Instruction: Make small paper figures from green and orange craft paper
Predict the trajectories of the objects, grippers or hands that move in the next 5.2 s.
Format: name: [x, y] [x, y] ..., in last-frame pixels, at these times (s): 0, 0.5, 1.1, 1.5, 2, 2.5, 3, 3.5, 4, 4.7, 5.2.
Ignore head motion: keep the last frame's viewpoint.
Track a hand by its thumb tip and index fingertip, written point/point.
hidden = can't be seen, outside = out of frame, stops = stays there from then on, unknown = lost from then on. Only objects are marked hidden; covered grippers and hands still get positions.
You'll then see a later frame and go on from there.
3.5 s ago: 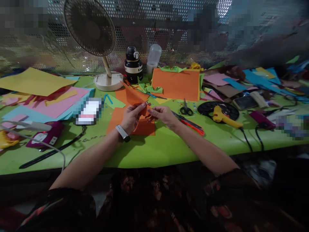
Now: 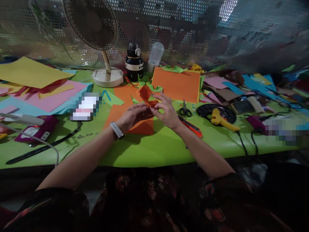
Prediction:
folded orange paper figure: [147, 97] [148, 98] [146, 98] [144, 97] [145, 99] [143, 97] [143, 98] [144, 98] [148, 97] [148, 100] [154, 106]
left hand: [148, 108]/[151, 108] [150, 108]/[152, 108] [149, 105]/[149, 107] [148, 103]/[149, 103] [148, 105]/[148, 107] [147, 103]/[147, 106] [148, 103]/[147, 106] [152, 110]/[151, 115] [144, 100]/[149, 107] [144, 104]/[145, 106] [148, 115]/[147, 120]
right hand: [151, 109]/[154, 113] [151, 110]/[154, 113] [151, 109]/[153, 110] [149, 107]/[150, 109] [148, 107]/[148, 110] [149, 106]/[147, 112] [152, 104]/[156, 112] [152, 105]/[156, 111] [156, 101]/[160, 109] [154, 110]/[152, 101] [160, 100]/[158, 93]

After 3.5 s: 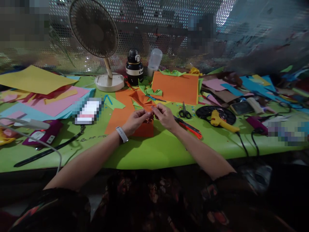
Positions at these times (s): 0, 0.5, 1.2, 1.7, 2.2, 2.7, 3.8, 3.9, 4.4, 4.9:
folded orange paper figure: [144, 101] [148, 100] [148, 104] [154, 109] [153, 108] [148, 116] [140, 115] [140, 115] [142, 115] [142, 116]
left hand: [152, 112]/[151, 118] [144, 104]/[149, 110] [144, 108]/[145, 109] [148, 118]/[147, 122] [151, 117]/[150, 115] [143, 118]/[144, 117] [128, 112]/[129, 109] [130, 115]/[132, 111] [133, 121]/[134, 112] [133, 122]/[134, 114]
right hand: [152, 107]/[156, 114] [156, 104]/[160, 111] [154, 113]/[152, 104] [160, 103]/[158, 97] [156, 108]/[157, 94] [153, 114]/[154, 114] [161, 101]/[160, 101] [165, 97]/[164, 97] [203, 110]/[202, 110] [203, 114]/[201, 111]

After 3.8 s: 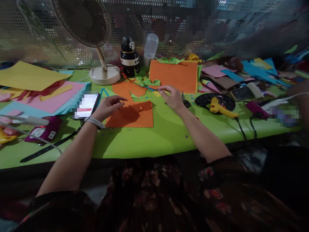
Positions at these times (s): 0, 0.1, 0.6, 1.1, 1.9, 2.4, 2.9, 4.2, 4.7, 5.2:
yellow hot glue gun: [220, 109] [220, 109] [220, 109] [220, 109] [218, 107] [194, 92] hidden [144, 111] stops
left hand: [126, 104]/[127, 101] [128, 107]/[130, 103] [131, 113]/[133, 104] [132, 114]/[132, 106] [132, 113]/[132, 108] [131, 114]/[132, 108] [127, 111]/[132, 108] [128, 109]/[130, 111] stops
right hand: [159, 91]/[158, 91] [163, 86]/[161, 87] [202, 98]/[200, 98] [201, 101]/[200, 99] [220, 112]/[224, 104] [185, 101]/[187, 96] unknown

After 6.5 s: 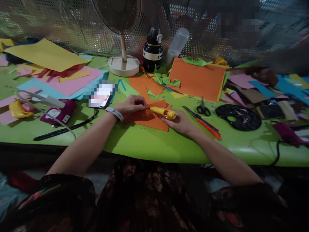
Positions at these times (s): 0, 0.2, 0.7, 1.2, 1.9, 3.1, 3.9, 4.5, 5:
yellow hot glue gun: [164, 113] [175, 109] [241, 116] [236, 120] stops
right hand: [162, 119]/[162, 118] [173, 115]/[176, 115] [232, 120]/[243, 111] [230, 124]/[236, 114] [185, 102]/[182, 93] [171, 95]/[166, 89] [166, 101]/[163, 94] [176, 92]/[167, 89] [164, 106]/[150, 97]

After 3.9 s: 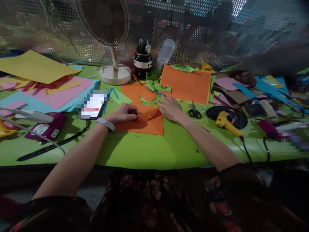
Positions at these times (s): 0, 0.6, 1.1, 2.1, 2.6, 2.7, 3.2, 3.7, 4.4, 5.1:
left hand: [137, 118]/[138, 118] [137, 117]/[138, 117] [137, 114]/[138, 113] [141, 120]/[143, 119] [142, 120]/[144, 120] [142, 120]/[144, 120] [143, 120]/[144, 120] [146, 119]/[145, 121] [147, 121]/[146, 123] [148, 118]/[145, 120]
right hand: [159, 107]/[156, 101] [168, 99]/[159, 95] [157, 114]/[143, 106] [150, 119]/[144, 112] [151, 120]/[145, 110] [150, 120]/[145, 110] [150, 120]/[145, 110] [153, 120]/[146, 110] [152, 121]/[146, 110] [152, 119]/[148, 108]

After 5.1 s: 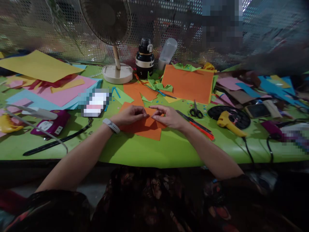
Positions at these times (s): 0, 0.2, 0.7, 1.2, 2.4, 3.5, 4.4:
yellow hot glue gun: [228, 123] [228, 123] [228, 123] [228, 123] [226, 118] [229, 108] [173, 111]
left hand: [149, 116]/[146, 118] [146, 107]/[146, 116] [148, 117]/[151, 107] [148, 117]/[148, 110] stops
right hand: [153, 117]/[149, 107] [154, 116]/[150, 106] [157, 111]/[154, 100] [209, 109]/[216, 99] [217, 117]/[223, 114] [221, 114]/[234, 101] [166, 120]/[166, 111]

